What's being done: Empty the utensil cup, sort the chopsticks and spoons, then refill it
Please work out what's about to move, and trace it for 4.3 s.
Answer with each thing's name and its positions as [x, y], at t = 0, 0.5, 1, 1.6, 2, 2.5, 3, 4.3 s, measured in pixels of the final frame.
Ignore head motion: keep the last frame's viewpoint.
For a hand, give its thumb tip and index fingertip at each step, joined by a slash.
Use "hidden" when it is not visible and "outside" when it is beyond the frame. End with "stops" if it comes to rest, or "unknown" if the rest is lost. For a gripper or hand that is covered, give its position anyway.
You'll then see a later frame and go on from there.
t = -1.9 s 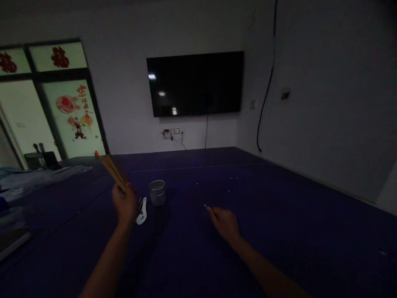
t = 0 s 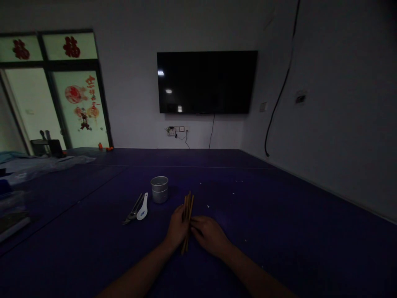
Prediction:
left hand: [188, 216]/[192, 206] [188, 218]/[195, 213] [189, 218]/[193, 215] [189, 219]/[195, 215] [189, 219]/[194, 213] [189, 219]/[195, 212] [190, 218]/[192, 210] [189, 217]/[190, 208]
right hand: [193, 229]/[186, 229] [192, 228]/[185, 220] [193, 227]/[186, 217] [193, 228]/[187, 216] [193, 230]/[187, 216] [193, 230]/[186, 222] [194, 228]/[188, 230] [193, 229]/[187, 218]

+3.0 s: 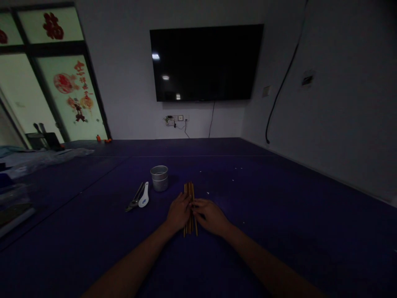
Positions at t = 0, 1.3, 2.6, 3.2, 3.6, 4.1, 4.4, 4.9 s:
left hand: [190, 204]/[192, 197] [189, 203]/[190, 195] [185, 202]/[188, 198] [184, 202]/[183, 205] stops
right hand: [194, 213]/[188, 215] [193, 214]/[187, 204] stops

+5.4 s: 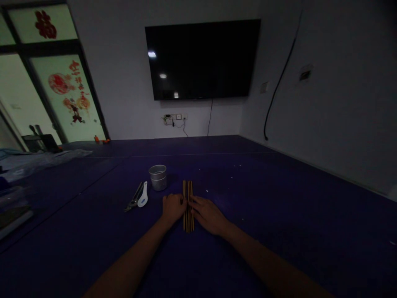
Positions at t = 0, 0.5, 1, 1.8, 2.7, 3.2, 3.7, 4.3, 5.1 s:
left hand: [185, 199]/[183, 204] [183, 198]/[181, 205] [186, 199]/[184, 204] [185, 200]/[185, 202] [185, 200]/[185, 199] [185, 199]/[185, 200] [185, 199]/[184, 200] [184, 198]/[185, 199] [150, 193]/[141, 193]
right hand: [192, 212]/[186, 203] [191, 213]/[185, 209] [190, 213]/[186, 205] [192, 211]/[188, 202] [190, 212]/[187, 201] [190, 213]/[188, 201] [189, 213]/[187, 201] [190, 212]/[187, 200] [202, 197]/[204, 208]

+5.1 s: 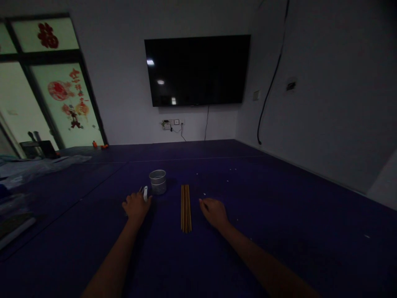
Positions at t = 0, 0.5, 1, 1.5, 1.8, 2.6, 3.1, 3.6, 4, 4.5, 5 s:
white soup spoon: [145, 195] [145, 195] [146, 183] [190, 198] [189, 198] [195, 204] stops
left hand: [150, 197]/[141, 198] [151, 201]/[145, 202] [148, 187]/[148, 192] [190, 200]/[190, 209] [191, 200]/[190, 208] [185, 206]/[186, 202] [187, 208]/[187, 202] [187, 208]/[187, 201] [172, 195]/[172, 198] [142, 198]/[141, 200] [138, 198]/[138, 199]
right hand: [200, 200]/[202, 210] [199, 201]/[201, 211] [198, 201]/[201, 212] [190, 216]/[188, 201] [191, 215]/[188, 197] [192, 214]/[192, 201] [194, 213]/[193, 201] [195, 213]/[192, 201] [195, 209]/[193, 199] stops

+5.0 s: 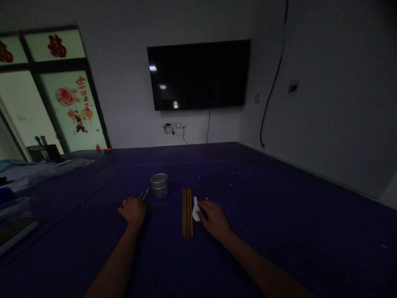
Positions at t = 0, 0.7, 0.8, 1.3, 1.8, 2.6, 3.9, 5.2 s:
metal spoon: [145, 196] [180, 198] [177, 200] [179, 205] [197, 196] [203, 202] stops
metal spoon: [141, 195] [141, 195] [141, 195] [141, 195] [141, 195] [138, 199] [181, 199] [195, 196]
left hand: [139, 202]/[139, 203] [183, 201]/[186, 204] [183, 201]/[186, 205] [187, 204]/[186, 207] [175, 198]/[174, 204] [136, 207]/[135, 208] [181, 202]/[184, 200] [195, 210]/[196, 200]
right hand: [199, 212]/[196, 205] [194, 217]/[191, 200] [193, 220]/[188, 202] [188, 231]/[186, 212] [201, 208]/[203, 199] [206, 211]/[207, 212] [197, 213]/[192, 204] [203, 211]/[198, 203]

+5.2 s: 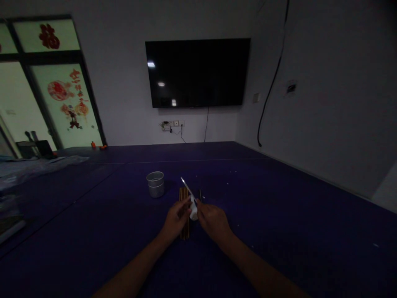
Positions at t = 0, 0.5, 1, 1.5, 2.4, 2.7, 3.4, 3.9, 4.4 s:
metal spoon: [192, 195] [211, 200] [211, 200] [210, 205] [209, 205] stops
left hand: [192, 210]/[192, 199] [186, 209]/[190, 208] [187, 209]/[191, 208] [187, 209]/[190, 207] [185, 209]/[189, 208] [185, 209]/[189, 207] [186, 209]/[189, 209] [178, 203]/[181, 198] [158, 193]/[159, 180]
right hand: [199, 210]/[195, 202] [214, 205]/[212, 210] [214, 203]/[210, 206] [212, 206]/[209, 205] [210, 205]/[210, 209] [211, 204]/[210, 208] [209, 204]/[207, 208] [209, 200]/[209, 207] [206, 199]/[207, 206]

